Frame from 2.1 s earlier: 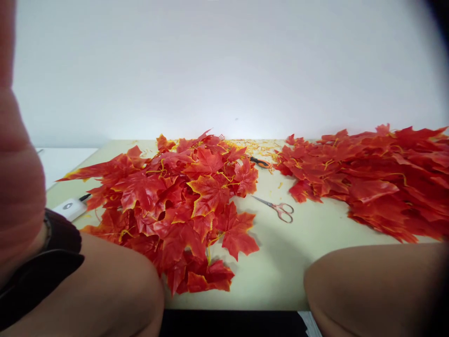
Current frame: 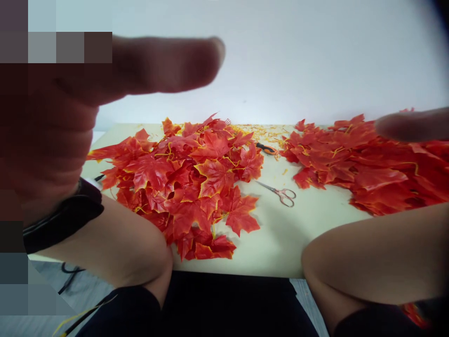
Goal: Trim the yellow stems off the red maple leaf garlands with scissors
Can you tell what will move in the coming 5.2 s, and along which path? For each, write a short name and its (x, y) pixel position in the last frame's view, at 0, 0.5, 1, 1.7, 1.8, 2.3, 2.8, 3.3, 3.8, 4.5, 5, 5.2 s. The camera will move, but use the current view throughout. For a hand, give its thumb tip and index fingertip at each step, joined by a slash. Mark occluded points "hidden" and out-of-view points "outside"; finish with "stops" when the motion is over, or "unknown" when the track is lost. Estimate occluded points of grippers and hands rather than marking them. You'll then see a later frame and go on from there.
small metal scissors: (279, 194) (279, 194) (279, 194) (277, 193) (277, 194) (276, 192) (283, 177) (281, 168) (277, 168) (298, 161) (298, 155) (262, 166)
yellow-edged red maple leaf: (216, 176) (216, 176) (216, 176) (216, 176) (216, 176) (216, 176) (216, 176) (216, 176) (216, 176) (244, 154) (237, 155) (235, 159)
red maple leaf: hidden hidden (84, 334) (137, 254) (134, 255) (142, 236) (119, 213) (160, 232) (160, 232) (160, 232) hidden hidden

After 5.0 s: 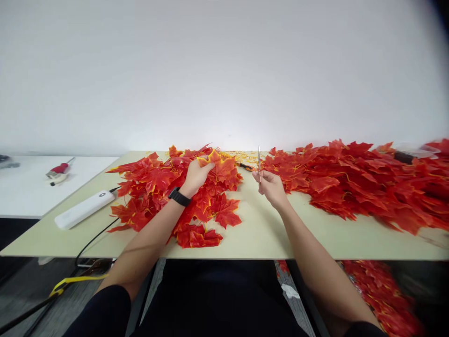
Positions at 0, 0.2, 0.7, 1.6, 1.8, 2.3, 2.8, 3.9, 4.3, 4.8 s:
small metal scissors: (259, 166) (236, 172) (229, 180) (228, 180) (228, 180) (228, 180) (227, 181) (225, 184) stops
yellow-edged red maple leaf: (222, 168) (221, 172) (217, 177) (219, 177) (218, 178) (219, 178) (218, 180) stops
left hand: (215, 164)/(213, 163) (214, 166)/(213, 171) (216, 170)/(215, 174) (217, 169)/(216, 173) (217, 169)/(217, 173) (219, 171)/(218, 174) (220, 173)/(218, 177) (218, 175)/(217, 175) stops
right hand: (250, 172)/(260, 182) (231, 177)/(244, 184) (225, 189)/(240, 193) (225, 189)/(239, 194) (225, 189)/(238, 194) (225, 190)/(238, 194) (224, 191)/(239, 195) (222, 194)/(238, 197) stops

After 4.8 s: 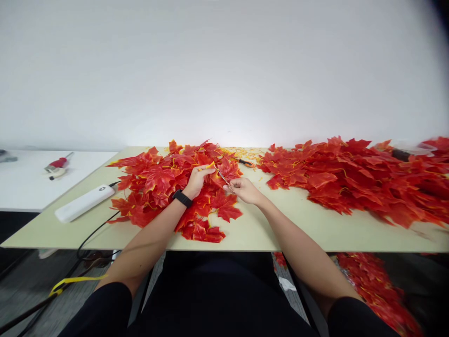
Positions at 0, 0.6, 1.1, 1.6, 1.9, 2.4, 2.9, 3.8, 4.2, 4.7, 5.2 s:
small metal scissors: (224, 179) (223, 179) (222, 179) (223, 179) (223, 178) (226, 176) (224, 178) (223, 179) (223, 179) (223, 180) (233, 170)
left hand: (217, 170)/(216, 170) (217, 170)/(216, 170) (219, 173)/(217, 171) (218, 167)/(216, 174) (219, 168)/(217, 174) (220, 168)/(217, 175) (212, 162)/(210, 172) stops
right hand: (221, 188)/(236, 192) (221, 188)/(233, 193) (221, 186)/(230, 194) (220, 186)/(231, 194) (221, 185)/(231, 193) (222, 181)/(232, 190) (221, 186)/(234, 192) (219, 187)/(231, 194) (219, 187)/(232, 194) (220, 187)/(231, 193) (227, 175)/(238, 185)

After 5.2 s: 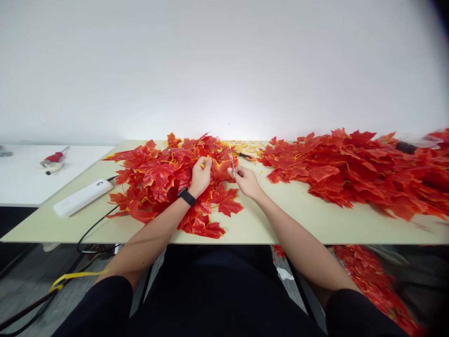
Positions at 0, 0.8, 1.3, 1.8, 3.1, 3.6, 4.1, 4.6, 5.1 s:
small metal scissors: (233, 164) (234, 161) (248, 155) (238, 159) (238, 165) (229, 169) (226, 171) stops
left hand: (212, 156)/(210, 167) (228, 172)/(221, 168) (238, 183)/(233, 163) (223, 162)/(221, 161) (214, 161)/(209, 161) (215, 157)/(214, 159) (218, 159)/(217, 162) stops
right hand: (227, 168)/(238, 179) (225, 175)/(233, 177) (232, 163)/(242, 170) (225, 167)/(237, 176) (230, 170)/(240, 182) (223, 176)/(238, 184) (221, 179)/(236, 186) (220, 178)/(234, 186) (220, 177)/(231, 188)

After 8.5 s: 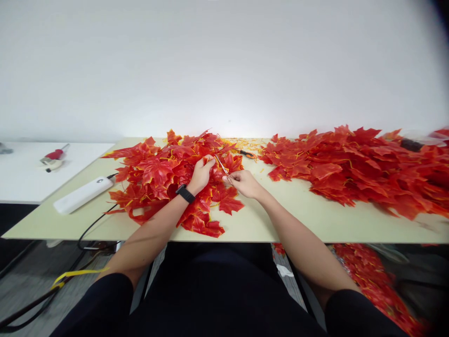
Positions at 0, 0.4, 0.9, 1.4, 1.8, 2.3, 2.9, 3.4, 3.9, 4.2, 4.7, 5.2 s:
small metal scissors: (224, 169) (229, 168) (228, 170) (227, 170) (226, 170) (225, 169) (226, 168) (228, 169) (226, 168) (225, 169) (228, 168) (231, 162)
right hand: (220, 178)/(235, 186) (224, 173)/(241, 182) (225, 178)/(242, 185) (223, 180)/(241, 185) (224, 179)/(238, 186) (224, 178)/(234, 187) (223, 177)/(238, 185) (224, 175)/(240, 183) (223, 178)/(238, 186) (223, 178)/(237, 186) (225, 175)/(239, 183) (226, 170)/(242, 180)

